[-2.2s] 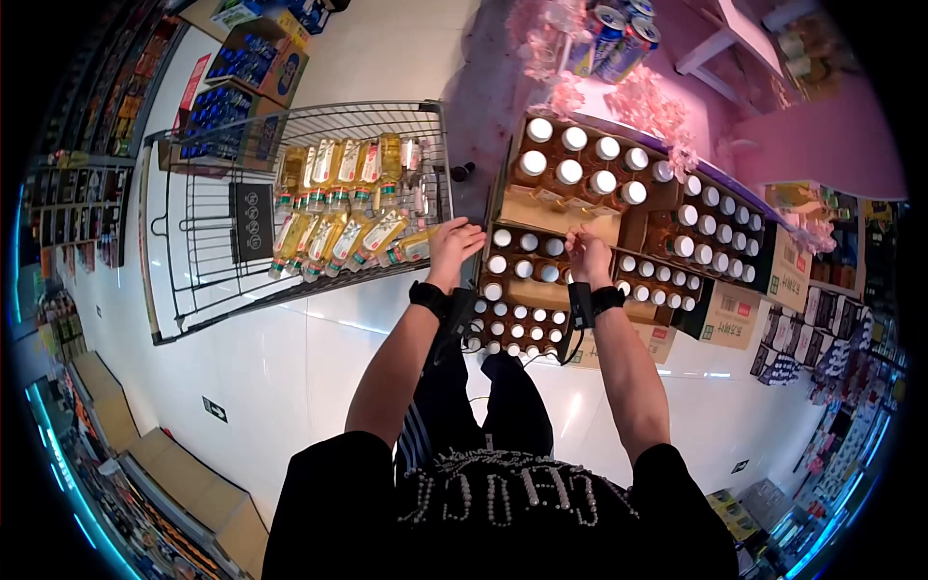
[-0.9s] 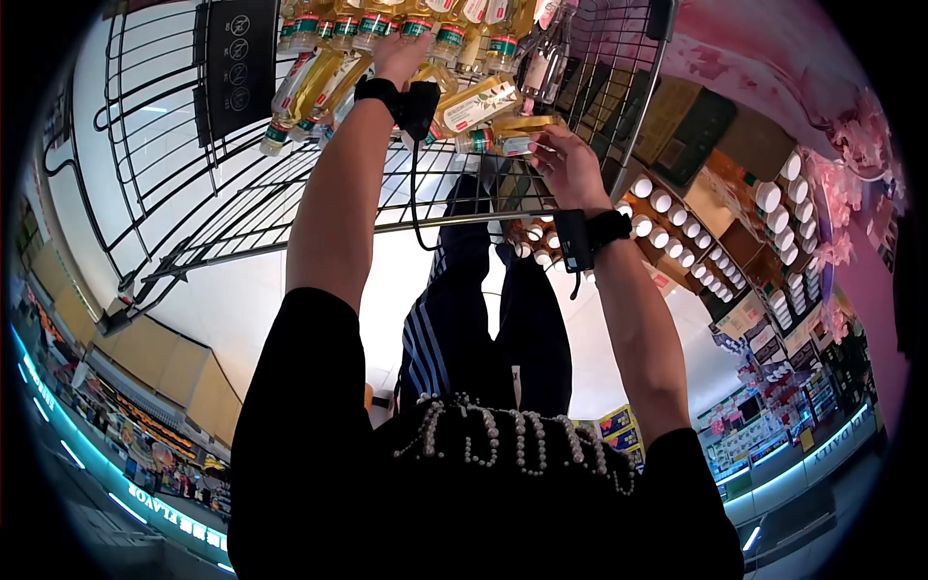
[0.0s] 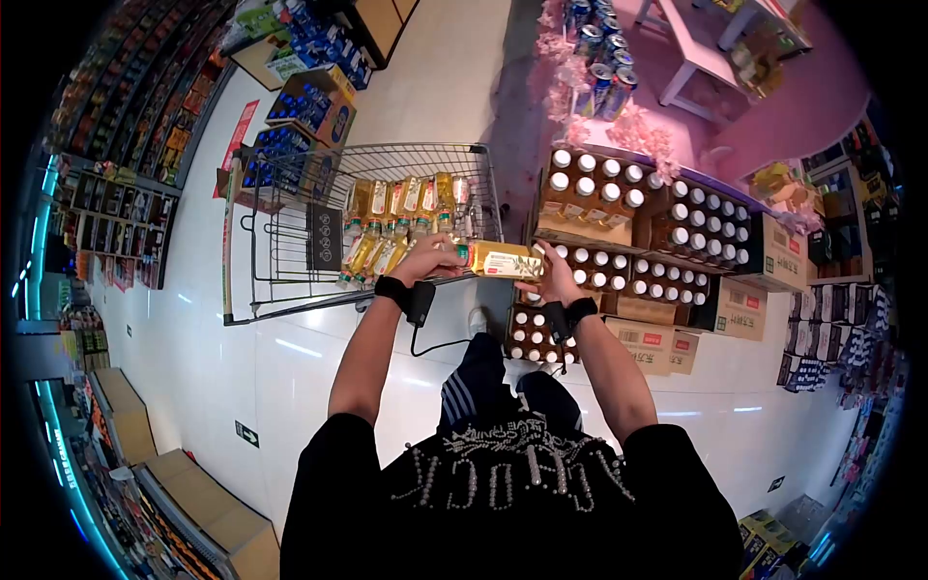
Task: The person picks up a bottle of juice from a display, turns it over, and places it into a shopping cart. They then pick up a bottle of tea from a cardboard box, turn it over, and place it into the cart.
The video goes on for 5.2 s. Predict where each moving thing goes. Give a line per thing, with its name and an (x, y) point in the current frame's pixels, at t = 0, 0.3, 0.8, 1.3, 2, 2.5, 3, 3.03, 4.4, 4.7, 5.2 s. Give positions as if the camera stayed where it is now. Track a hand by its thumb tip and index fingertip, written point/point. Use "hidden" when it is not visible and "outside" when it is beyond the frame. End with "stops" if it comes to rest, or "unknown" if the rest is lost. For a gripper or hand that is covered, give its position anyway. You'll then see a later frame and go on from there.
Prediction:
yellow tea bottle with white cap: (500, 261) (596, 301) (657, 320) (651, 318) (642, 300) (653, 224) (649, 226) (650, 227) (649, 213) stops
left hand: (461, 255)/(454, 248) (602, 246)/(596, 242) (667, 269)/(673, 281) (657, 268)/(666, 280) (654, 263)/(641, 254) (669, 229)/(662, 212) (661, 232)/(663, 214) (660, 233)/(662, 213) (420, 246)/(425, 246) (401, 230)/(405, 230) (412, 220)/(408, 223)
right hand: (549, 242)/(537, 237) (614, 296)/(591, 290) (662, 323)/(641, 313) (657, 321)/(636, 314) (657, 302)/(640, 296) (665, 231)/(651, 225) (649, 224)/(642, 221) (651, 224)/(643, 220) (496, 229)/(489, 228) (476, 233)/(471, 235) (481, 234)/(475, 237)

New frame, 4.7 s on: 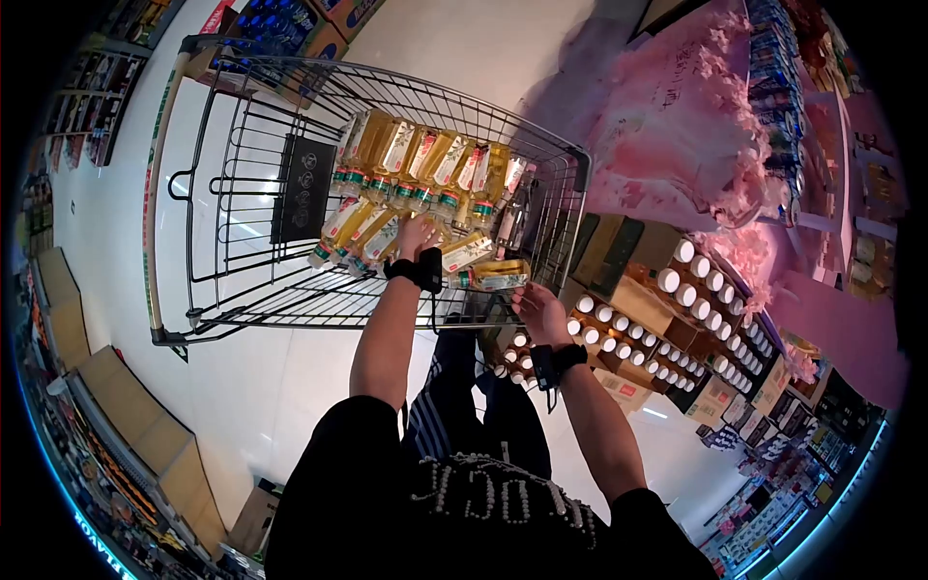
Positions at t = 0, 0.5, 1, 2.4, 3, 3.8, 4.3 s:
yellow tea bottle with white cap: (445, 164) (445, 162) (509, 233) (668, 492) (664, 485) (641, 457) (678, 352)
left hand: (420, 209)/(422, 205) (436, 193)/(428, 191) (481, 255)/(465, 246) (711, 485)/(709, 475) (707, 476)/(705, 466) (682, 420)/(674, 427) (684, 355)/(683, 322)
right hand: (537, 284)/(528, 280) (541, 284)/(530, 279) (556, 299)/(545, 291) (656, 496)/(652, 480) (657, 491)/(648, 476) (643, 470)/(642, 442) (653, 355)/(681, 333)

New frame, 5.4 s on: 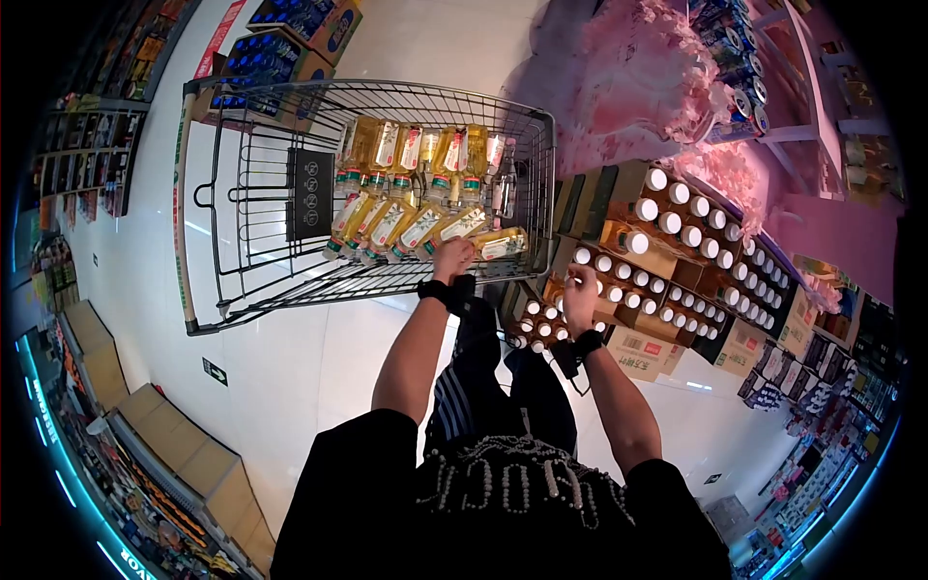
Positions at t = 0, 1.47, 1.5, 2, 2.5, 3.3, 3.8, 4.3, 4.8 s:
yellow tea bottle with white cap: (460, 226) (495, 263) (501, 266) (604, 391) (631, 447) (634, 458) (631, 450) (628, 423) (697, 324)
left hand: (456, 234)/(463, 231) (458, 213)/(473, 211) (462, 218)/(481, 216) (595, 368)/(620, 365) (636, 446)/(656, 430) (643, 462)/(657, 446) (640, 453)/(654, 439) (641, 424)/(645, 403) (696, 356)/(701, 307)
right hand: (570, 275)/(572, 263) (529, 275)/(511, 268) (536, 283)/(516, 275) (619, 410)/(605, 384) (643, 448)/(626, 434) (644, 454)/(632, 441) (643, 447)/(629, 433) (643, 427)/(628, 410) (671, 329)/(685, 305)

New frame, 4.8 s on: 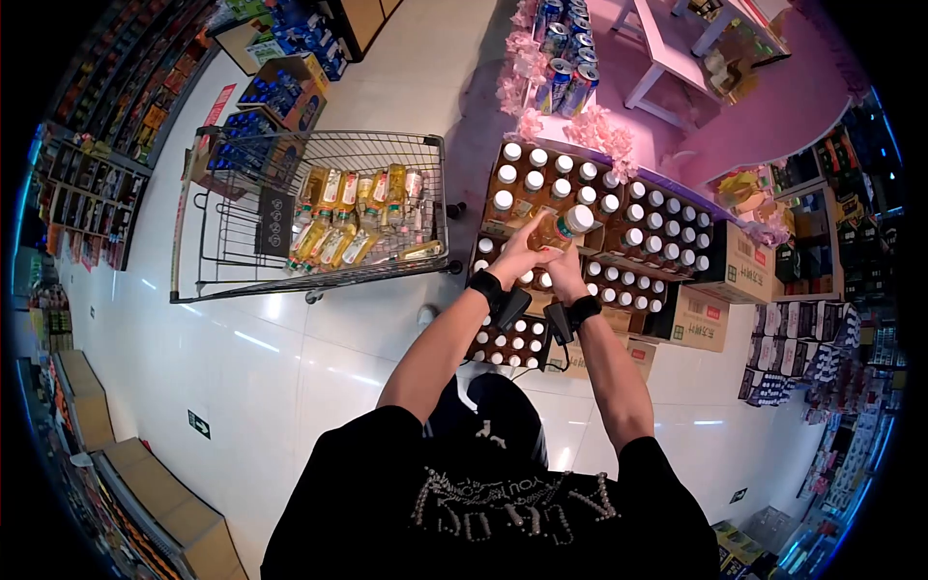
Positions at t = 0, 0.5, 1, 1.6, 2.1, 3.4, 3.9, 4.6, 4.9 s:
yellow tea bottle with white cap: (555, 229) (535, 214) (525, 214) stops
yellow tea bottle with white cap: (420, 252) (420, 252) (420, 252) (420, 252) (421, 260) (379, 208) (491, 321) (543, 340) (544, 345)
left hand: (558, 251)/(548, 210) (530, 225)/(514, 200) (507, 234)/(506, 226) (363, 238)/(367, 240) (392, 272)/(397, 279) (363, 197)/(349, 201) (483, 246)/(489, 249) (538, 272)/(559, 276) (542, 277)/(563, 278)
right hand: (538, 246)/(545, 223) (523, 223)/(533, 204) (528, 229)/(533, 211) (412, 223)/(409, 222) (425, 242)/(427, 241) (440, 219)/(443, 215) (513, 321)/(491, 314) (554, 347)/(535, 335) (553, 347)/(534, 336)

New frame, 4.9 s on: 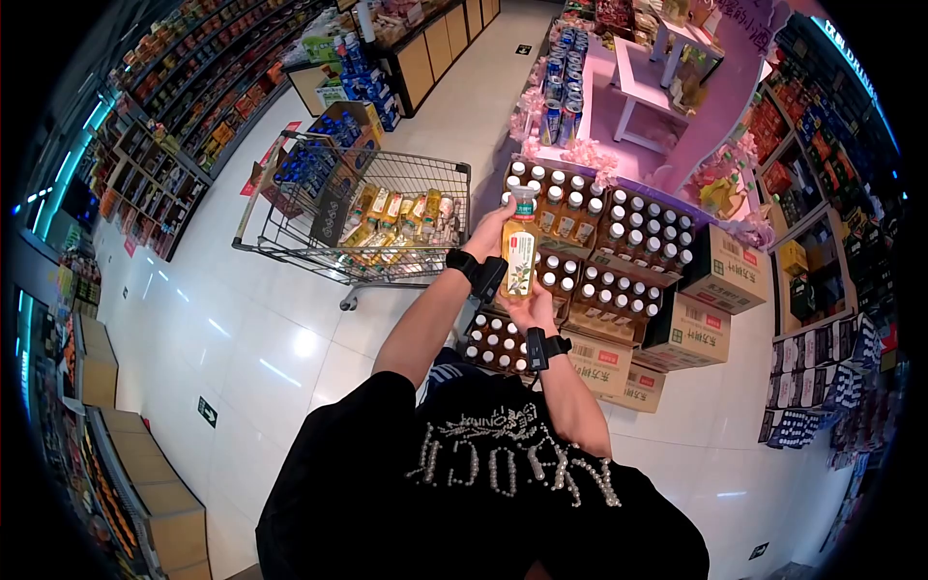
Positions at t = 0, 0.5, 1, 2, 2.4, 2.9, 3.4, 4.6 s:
yellow tea bottle with white cap: (519, 254) (520, 255) (518, 261) (548, 217) stops
yellow tea bottle with white cap: (392, 250) (392, 250) (392, 250) (392, 250) (392, 250) (392, 250) (390, 244) (472, 234)
left hand: (511, 193)/(529, 202) (513, 194)/(531, 204) (530, 237)/(529, 244) (544, 235)/(537, 221) (487, 234)/(489, 229) (385, 236)/(389, 237) (372, 237)/(381, 239) (452, 195)/(471, 207)
right hand: (532, 273)/(517, 264) (532, 273)/(520, 264) (518, 280)/(513, 276) (548, 228)/(557, 213) (550, 229)/(561, 220) (441, 227)/(438, 224) (391, 231)/(402, 234) (491, 239)/(480, 239)

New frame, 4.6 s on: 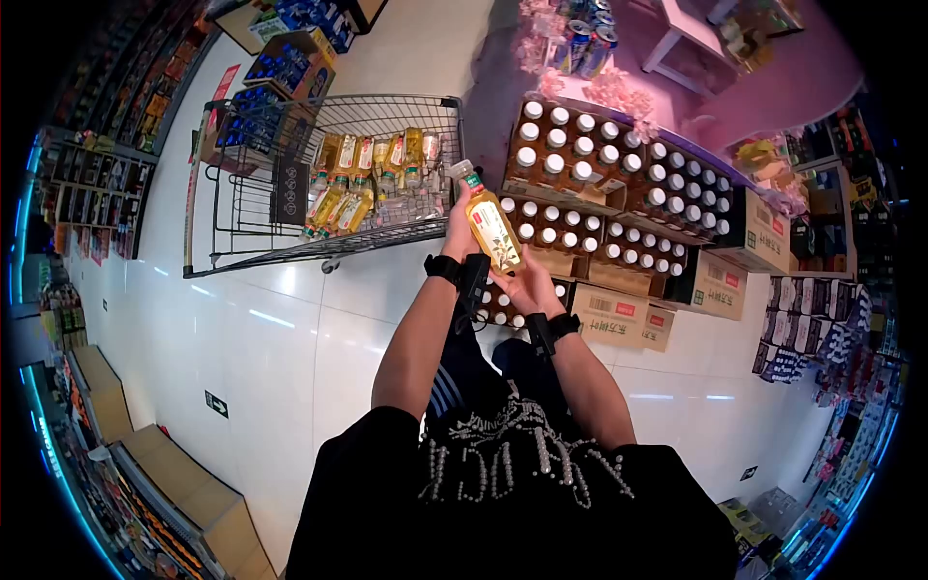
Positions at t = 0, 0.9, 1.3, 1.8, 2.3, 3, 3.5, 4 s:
yellow tea bottle with white cap: (492, 228) (647, 265) (641, 254) (620, 248) (602, 251) (602, 191) stops
left hand: (460, 177)/(488, 190) (646, 217)/(666, 233) (646, 207)/(662, 217) (617, 201)/(635, 215) (622, 245)/(611, 233) (601, 208)/(584, 179) (553, 238)/(549, 229) (392, 205)/(399, 198)
right hand: (524, 242)/(505, 237) (662, 302)/(644, 285) (657, 289)/(640, 272) (636, 281)/(619, 265) (598, 272)/(595, 253) (594, 194)/(607, 175) (590, 217)/(609, 201) (476, 203)/(475, 200)

